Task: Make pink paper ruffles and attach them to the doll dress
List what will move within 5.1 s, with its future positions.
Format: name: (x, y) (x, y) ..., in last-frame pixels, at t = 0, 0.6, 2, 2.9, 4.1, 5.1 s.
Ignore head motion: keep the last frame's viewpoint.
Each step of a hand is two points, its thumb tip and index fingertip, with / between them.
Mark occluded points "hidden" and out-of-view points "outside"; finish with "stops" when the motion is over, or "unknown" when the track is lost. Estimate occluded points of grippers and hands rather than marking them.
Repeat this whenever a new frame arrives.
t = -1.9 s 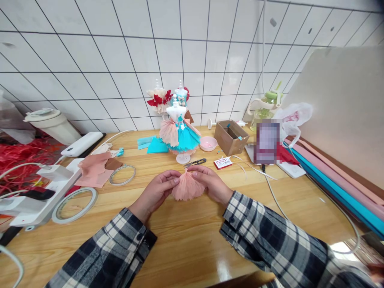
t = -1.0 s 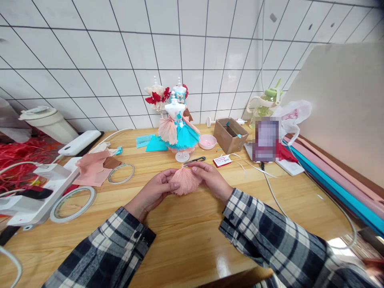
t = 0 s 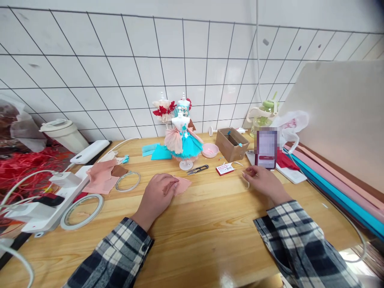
short strip of double-sided tape: (247, 182) (248, 180) (227, 185) (227, 181) (172, 182) (190, 187)
left hand: (176, 183)/(179, 183) (222, 192)/(220, 188) (227, 190)/(224, 189) (225, 185)/(224, 188) (178, 182)/(182, 182) (189, 190)/(193, 191)
right hand: (244, 174)/(246, 173) (241, 174)/(243, 173) (230, 184)/(228, 185) (233, 185)/(229, 180) (184, 186)/(182, 180) (194, 183)/(193, 184)

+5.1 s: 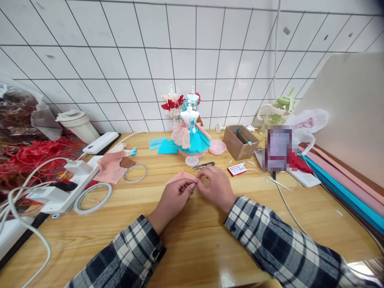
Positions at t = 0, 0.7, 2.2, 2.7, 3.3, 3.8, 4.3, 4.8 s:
right hand: (199, 179)/(199, 180) (196, 184)/(192, 184) (195, 185)/(193, 184) (199, 179)/(200, 179) (206, 169)/(208, 170) (243, 135)/(243, 136) (241, 141)/(239, 135) (195, 179)/(193, 178)

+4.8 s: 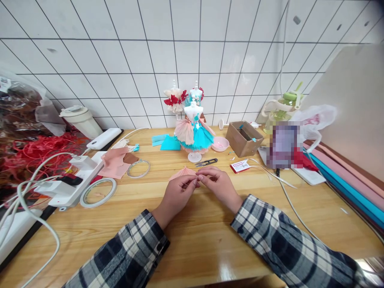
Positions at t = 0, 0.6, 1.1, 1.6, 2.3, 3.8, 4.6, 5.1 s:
pink paper ruffle: (184, 172) (184, 172) (184, 172) (184, 172) (184, 172) (184, 172) (193, 180) (193, 182)
short strip of double-sided tape: (197, 177) (199, 176) (200, 177) (198, 177) (197, 179) (197, 182) (198, 186) (198, 189)
left hand: (197, 181)/(201, 182) (197, 181)/(202, 180) (198, 183)/(203, 184) (196, 180)/(201, 179) (197, 180)/(200, 185) (194, 181)/(193, 178) (193, 186)/(195, 189) (193, 186)/(195, 190)
right hand: (199, 176)/(196, 175) (201, 173)/(198, 172) (199, 177)/(199, 182) (200, 178)/(195, 178) (198, 180)/(197, 179) (199, 184)/(202, 159) (201, 202)/(198, 187) (199, 202)/(198, 190)

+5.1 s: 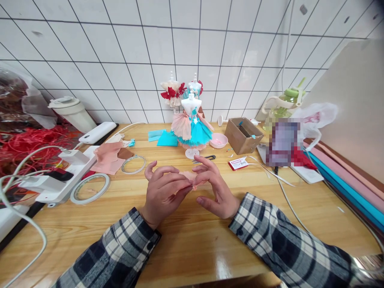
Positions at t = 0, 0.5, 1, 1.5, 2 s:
pink paper ruffle: (189, 179) (191, 184) (194, 186) stops
left hand: (189, 183)/(191, 187) (192, 186)/(195, 189) (190, 186)/(195, 190) (194, 179)/(192, 177) (192, 176)/(192, 177)
right hand: (195, 200)/(194, 187) (195, 193)/(197, 190) (191, 195)/(195, 187) (195, 178)/(196, 179) (199, 169)/(195, 175)

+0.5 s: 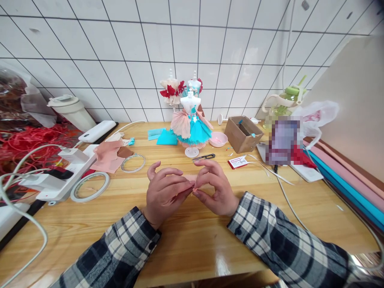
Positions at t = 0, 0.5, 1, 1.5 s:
left hand: (190, 184)/(193, 187) (189, 184)/(193, 188) (192, 177)/(191, 175) (191, 175)/(191, 175)
right hand: (194, 191)/(196, 189) (190, 194)/(193, 186) (194, 176)/(195, 177) (198, 167)/(194, 174)

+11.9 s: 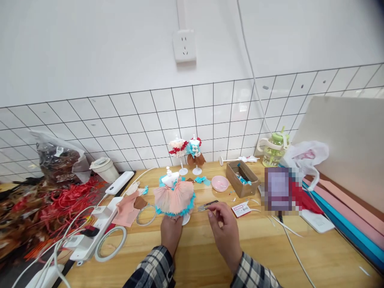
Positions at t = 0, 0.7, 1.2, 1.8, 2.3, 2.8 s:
pink paper ruffle: (182, 195) (186, 201) (188, 200) (190, 198) (192, 204) (199, 211)
mini mannequin with blue and pink dress: (174, 197) (177, 199) (184, 199) (194, 200) (194, 203) (200, 210)
right hand: (207, 210)/(207, 206) (179, 206)/(186, 187) (217, 215)/(217, 204) (191, 228)/(184, 208) (203, 237)/(192, 224) (213, 211)/(210, 207)

